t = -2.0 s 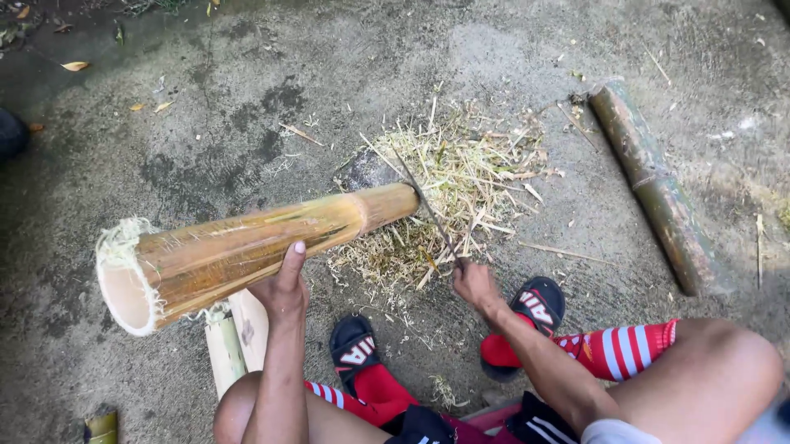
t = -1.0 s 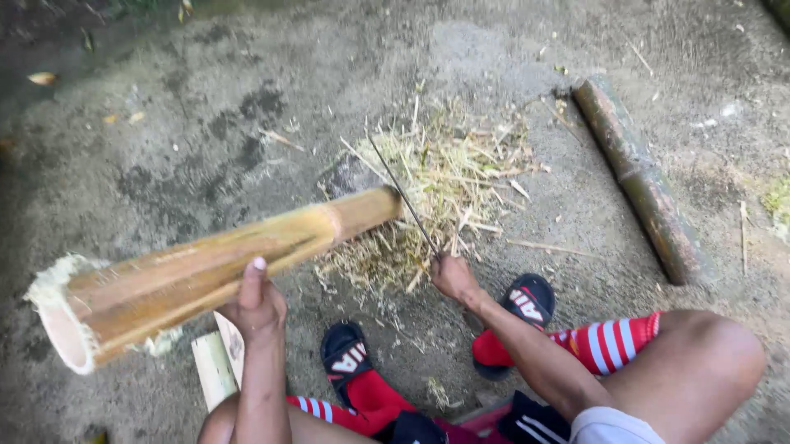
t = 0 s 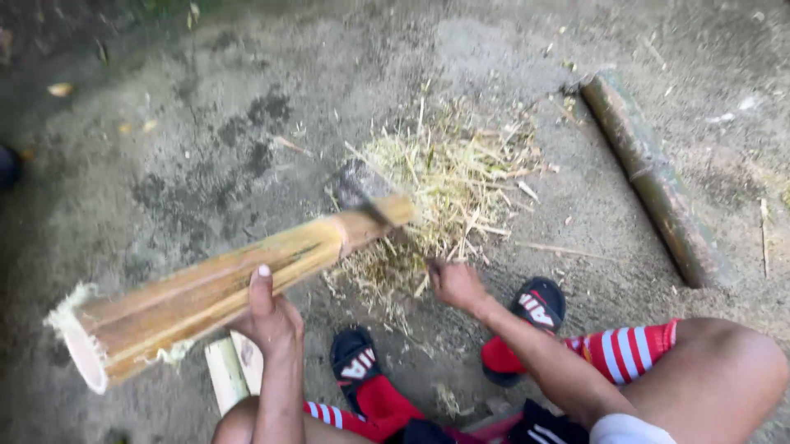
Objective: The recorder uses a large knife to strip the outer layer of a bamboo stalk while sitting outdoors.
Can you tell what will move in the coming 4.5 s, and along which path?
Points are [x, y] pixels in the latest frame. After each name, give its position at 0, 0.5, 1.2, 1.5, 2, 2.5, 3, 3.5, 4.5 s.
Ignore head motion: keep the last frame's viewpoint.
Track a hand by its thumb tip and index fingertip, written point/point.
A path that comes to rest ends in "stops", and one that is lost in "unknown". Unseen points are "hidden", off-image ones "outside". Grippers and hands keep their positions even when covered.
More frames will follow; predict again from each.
peeled yellow bamboo stalk: [241, 279] [244, 281] [247, 276] [223, 277] [234, 255] [230, 266] [237, 263] stops
large knife: [397, 228] [403, 232] [427, 212] [428, 212] [434, 221] [408, 224] [424, 221] [410, 234] [414, 229]
left hand: [263, 275]/[208, 269] [270, 276]/[212, 269] [275, 279]/[214, 271] [254, 274]/[196, 263] [270, 259]/[189, 254] [263, 254]/[196, 255] [266, 260]/[197, 249] [253, 259]/[191, 263] [257, 255]/[193, 264]
right hand: [441, 265]/[433, 260] [439, 262]/[434, 265] [455, 253]/[461, 257] [463, 268]/[464, 268] [474, 282]/[475, 278] [442, 302]/[454, 297] [452, 289]/[456, 287] [449, 295]/[447, 290] [443, 296]/[438, 293]

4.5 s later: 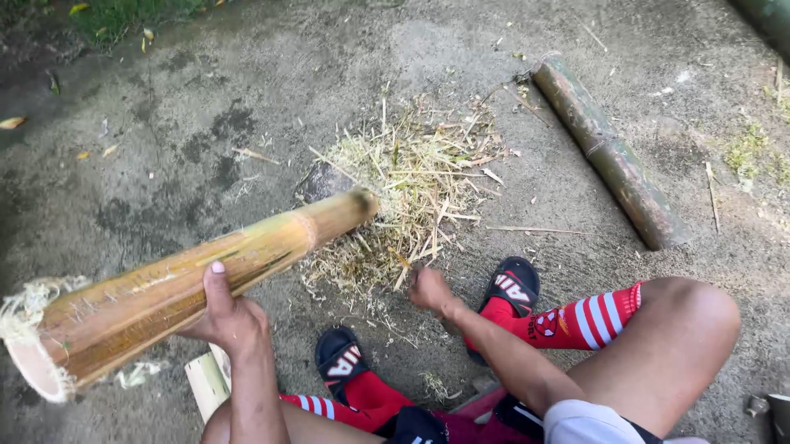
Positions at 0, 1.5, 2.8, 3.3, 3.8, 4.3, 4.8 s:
peeled yellow bamboo stalk: [197, 277] [201, 279] [204, 283] [203, 283] [203, 278] [210, 278] [217, 281]
large knife: [383, 231] [362, 243] [344, 237] [339, 244] [362, 246] [326, 248] [332, 248]
left hand: [218, 269]/[153, 286] [217, 268]/[154, 288] [222, 275]/[160, 285] [223, 278]/[160, 292] [223, 274]/[160, 292] [222, 276]/[161, 294] [230, 276]/[173, 291]
right hand: [417, 293]/[412, 291] [418, 303]/[409, 293] [415, 292]/[409, 288] [406, 303]/[408, 294] [416, 298]/[413, 296] [405, 306]/[398, 300] [396, 303]/[392, 295]

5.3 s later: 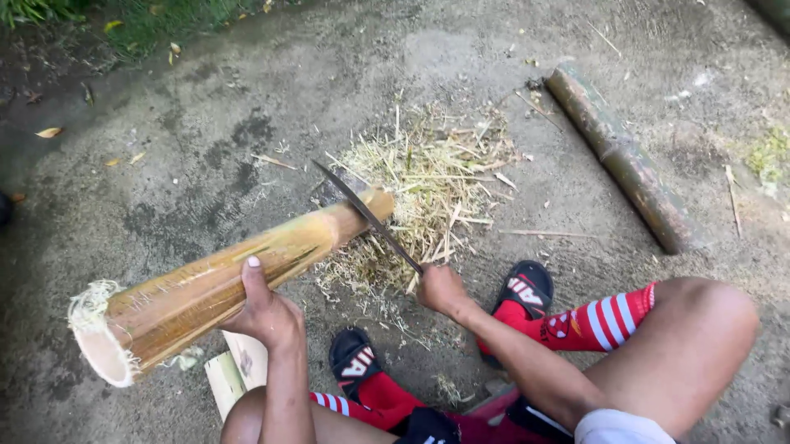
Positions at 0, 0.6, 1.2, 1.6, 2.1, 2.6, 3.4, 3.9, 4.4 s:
large knife: [374, 222] [392, 239] [404, 233] [411, 225] [397, 230] [409, 215] [412, 215] [382, 225] [402, 217]
right hand: [427, 285]/[424, 275] [435, 284]/[437, 285] [439, 292]/[441, 291] [436, 281]/[441, 276] [436, 265]/[436, 260] [438, 259]/[441, 264] [447, 266]/[442, 252] [415, 260]/[421, 259] [429, 251]/[430, 250]

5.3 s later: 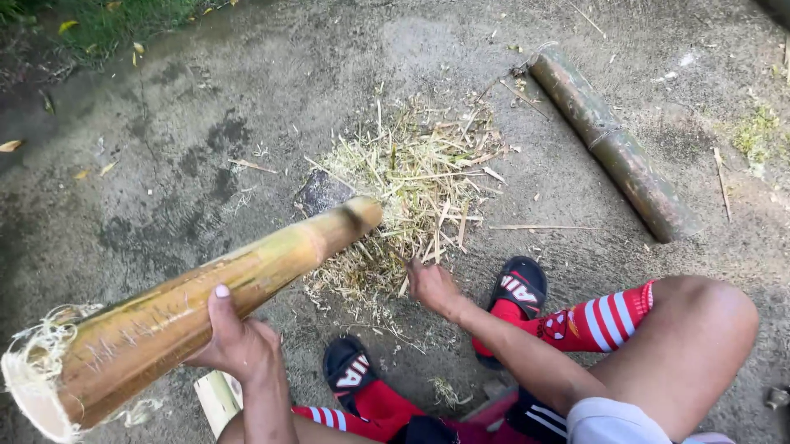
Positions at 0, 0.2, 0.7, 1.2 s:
large knife: [377, 238] [394, 229] [391, 219] [395, 223]
right hand: [409, 269]/[414, 270] [423, 265]/[425, 274] [426, 269]/[428, 274] [429, 263]/[432, 267]

